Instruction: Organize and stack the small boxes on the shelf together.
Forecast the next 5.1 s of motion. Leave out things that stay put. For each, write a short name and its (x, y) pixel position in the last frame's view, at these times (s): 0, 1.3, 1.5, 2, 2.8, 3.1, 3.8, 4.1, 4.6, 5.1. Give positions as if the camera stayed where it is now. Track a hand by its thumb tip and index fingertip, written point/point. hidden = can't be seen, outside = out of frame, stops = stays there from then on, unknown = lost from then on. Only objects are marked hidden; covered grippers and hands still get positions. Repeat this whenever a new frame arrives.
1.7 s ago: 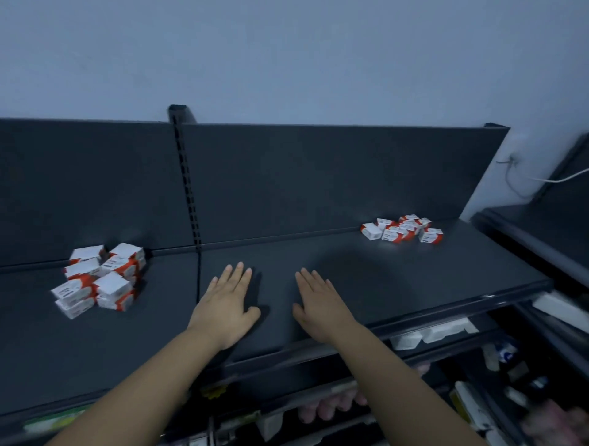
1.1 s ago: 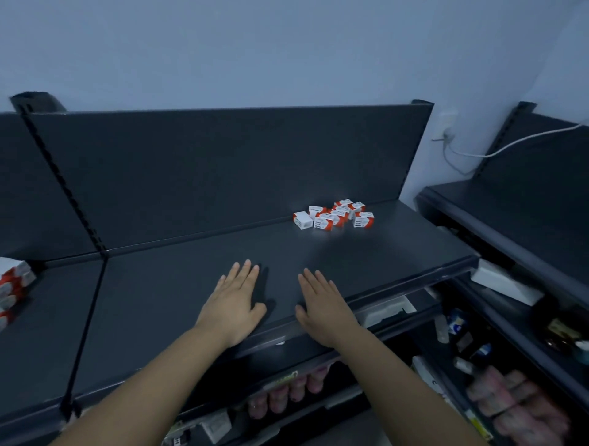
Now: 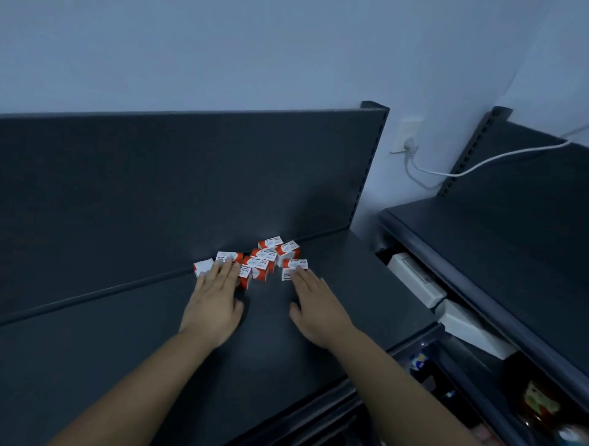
orange and white paper clip box: (294, 269) (250, 308) (244, 311) (247, 311) (248, 312) (248, 311) (249, 313) (232, 327) (160, 397) outside
orange and white paper clip box: (242, 276) (258, 321) (250, 326) (251, 326) (254, 326) (252, 326) (251, 329) (233, 344) (158, 434) outside
pair of orange and white paper clip boxes: (262, 261) (262, 261) (262, 261) (254, 267) (289, 299) (289, 301) (289, 314) (283, 333) (222, 401) outside
left hand: (236, 294)/(235, 256) (260, 322)/(244, 297) (255, 330)/(246, 303) (253, 329)/(243, 304) (251, 329)/(243, 303) (250, 329)/(243, 303) (254, 336)/(245, 315) (236, 355)/(230, 324) (162, 437)/(149, 395) outside
right hand: (292, 300)/(293, 266) (256, 297)/(247, 298) (249, 299)/(244, 301) (250, 272)/(266, 247) (288, 302)/(283, 281) (291, 318)/(282, 284) (291, 335)/(291, 309) (284, 355)/(286, 325) (228, 424)/(223, 388) outside

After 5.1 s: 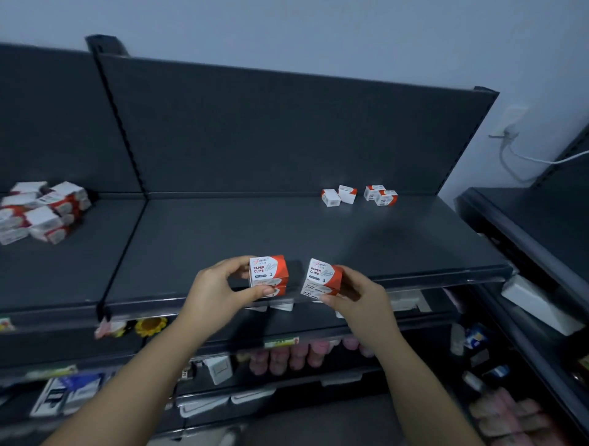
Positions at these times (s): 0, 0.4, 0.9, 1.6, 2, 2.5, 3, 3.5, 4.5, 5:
orange and white paper clip box: (268, 269) (149, 254) outside outside outside outside outside outside hidden hidden
orange and white paper clip box: (271, 288) (141, 276) outside outside outside outside outside outside hidden hidden
pair of orange and white paper clip boxes: (322, 280) (214, 264) (26, 265) (17, 261) (19, 242) (29, 237) (29, 240) (29, 240) (29, 240) hidden
left hand: (270, 295)/(265, 264) (155, 283)/(147, 251) outside outside outside outside outside (14, 250)/(21, 201) (243, 289)/(250, 244) (309, 269)/(316, 232)
right hand: (324, 298)/(326, 270) (216, 286)/(215, 254) (25, 287)/(25, 255) (2, 276)/(33, 245) (4, 253)/(26, 243) (11, 250)/(38, 239) (30, 249)/(53, 218) (50, 246)/(75, 209) (279, 291)/(298, 259) (335, 277)/(351, 249)

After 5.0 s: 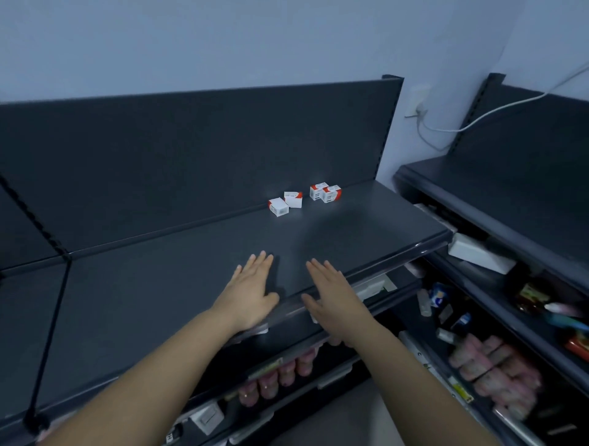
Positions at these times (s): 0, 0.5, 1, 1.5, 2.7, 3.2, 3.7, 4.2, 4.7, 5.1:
orange and white paper clip box: (278, 207) (278, 207) (278, 207) (286, 212) (287, 223) stops
orange and white paper clip box: (294, 200) (294, 200) (294, 200) (293, 199) (298, 202) (284, 212) stops
orange and white paper clip box: (331, 194) (331, 194) (331, 194) (331, 194) (331, 194) (331, 194) (330, 195) (317, 209) stops
left hand: (273, 290)/(270, 249) (286, 235)/(283, 207) (272, 223)/(269, 197) (289, 217)/(285, 208) (278, 208)/(276, 214) (292, 223)/(282, 211) (288, 224)/(277, 202) (290, 217)/(283, 207) (289, 217)/(280, 209) (289, 217)/(278, 210)
right hand: (301, 291)/(309, 257) (324, 241)/(324, 215) (309, 220)/(303, 198) (303, 203)/(298, 194) (306, 207)/(298, 195) (301, 216)/(292, 216) (333, 201)/(331, 190) (322, 204)/(321, 205) (324, 199)/(322, 189) (319, 196)/(317, 193)

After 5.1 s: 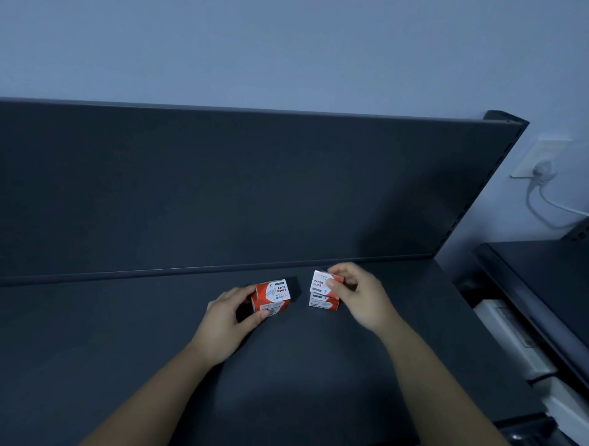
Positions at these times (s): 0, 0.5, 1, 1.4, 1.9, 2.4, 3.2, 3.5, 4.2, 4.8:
orange and white paper clip box: (271, 307) (272, 306) (261, 316) (221, 328) (138, 383) outside outside outside outside outside
orange and white paper clip box: (272, 292) (272, 290) (262, 298) (221, 303) (133, 356) outside outside outside outside outside
orange and white paper clip box: (323, 301) (321, 301) (302, 322) (262, 350) (172, 417) outside outside outside outside outside
orange and white paper clip box: (326, 283) (322, 287) (307, 307) (270, 332) (181, 390) outside outside outside outside outside
left hand: (267, 311)/(263, 286) (267, 311)/(260, 273) (251, 319)/(254, 291) (203, 333)/(209, 301) (106, 403)/(112, 356) outside outside outside outside outside
right hand: (329, 281)/(327, 275) (321, 309)/(322, 278) (308, 333)/(312, 300) (268, 363)/(277, 325) (182, 431)/(186, 381) outside outside outside outside outside

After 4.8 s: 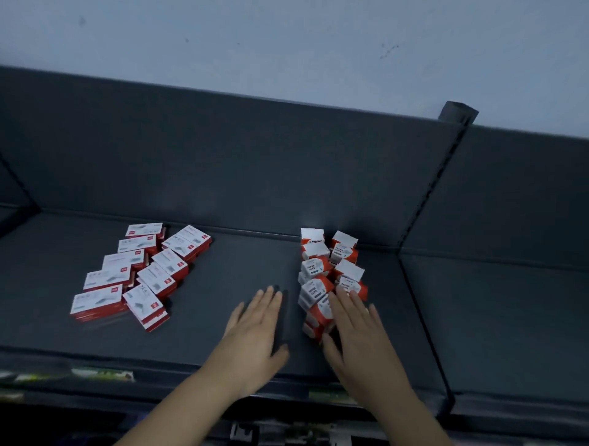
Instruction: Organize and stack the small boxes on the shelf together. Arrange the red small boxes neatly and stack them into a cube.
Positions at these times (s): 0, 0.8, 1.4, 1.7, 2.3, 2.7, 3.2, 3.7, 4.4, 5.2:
flat red and white staple box: (97, 300) (97, 300) (97, 300) (103, 295) (116, 290) (126, 282) (120, 284) (93, 274) (70, 271) (82, 306)
flat red and white staple box: (144, 303) (144, 303) (144, 303) (143, 302) (169, 293) (168, 289) (163, 294) (139, 285) (124, 286) (122, 313)
left hand: (291, 338)/(278, 283) (157, 328)/(158, 278) (77, 339)/(88, 284) (75, 319)/(86, 266) (75, 299)/(117, 264) (102, 294)/(108, 260) (94, 296)/(101, 270) (63, 289)/(71, 259) (48, 265)/(55, 239) (79, 314)/(85, 293)
right hand: (326, 333)/(332, 290) (209, 347)/(230, 293) (159, 363)/(183, 308) (114, 336)/(140, 290) (158, 324)/(146, 290) (147, 307)/(160, 274) (154, 307)/(152, 287) (121, 286)/(135, 268) (109, 290)/(121, 257) (112, 317)/(112, 311)

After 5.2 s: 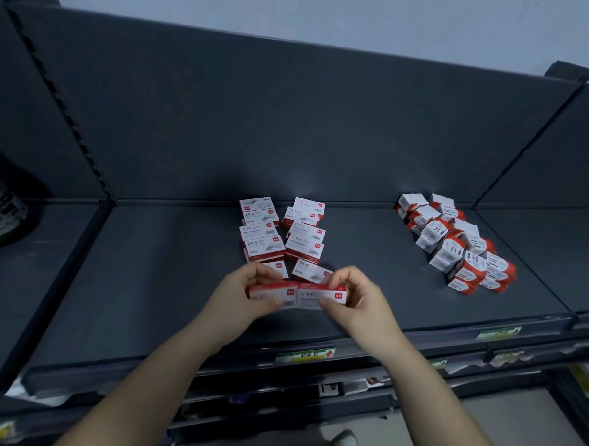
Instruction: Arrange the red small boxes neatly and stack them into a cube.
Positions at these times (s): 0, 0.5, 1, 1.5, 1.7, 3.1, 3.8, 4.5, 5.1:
flat red and white staple box: (273, 295) (283, 315) (285, 319) stops
flat red and white staple box: (322, 295) (328, 314) stops
flat red and white staple box: (273, 269) (273, 269) (273, 269) (273, 269) (273, 269) (269, 252) (285, 242) (284, 250) (283, 269)
flat red and white staple box: (312, 271) (312, 271) (312, 271) (312, 271) (312, 271) (325, 249) (332, 240) (329, 254) (333, 272)
left hand: (283, 303)/(281, 281) (293, 325)/(301, 309) (294, 330)/(305, 314) (295, 330)/(305, 314) (295, 329)/(306, 314) (260, 255)/(259, 247) (275, 250)/(274, 228) (276, 254)/(277, 236) (278, 270)/(277, 257)
right hand: (319, 300)/(330, 293) (327, 321)/(317, 307) (319, 323)/(314, 309) (319, 325)/(314, 309) (318, 324)/(313, 307) (331, 255)/(329, 248) (342, 250)/(345, 220) (325, 257)/(328, 237) (332, 270)/(335, 259)

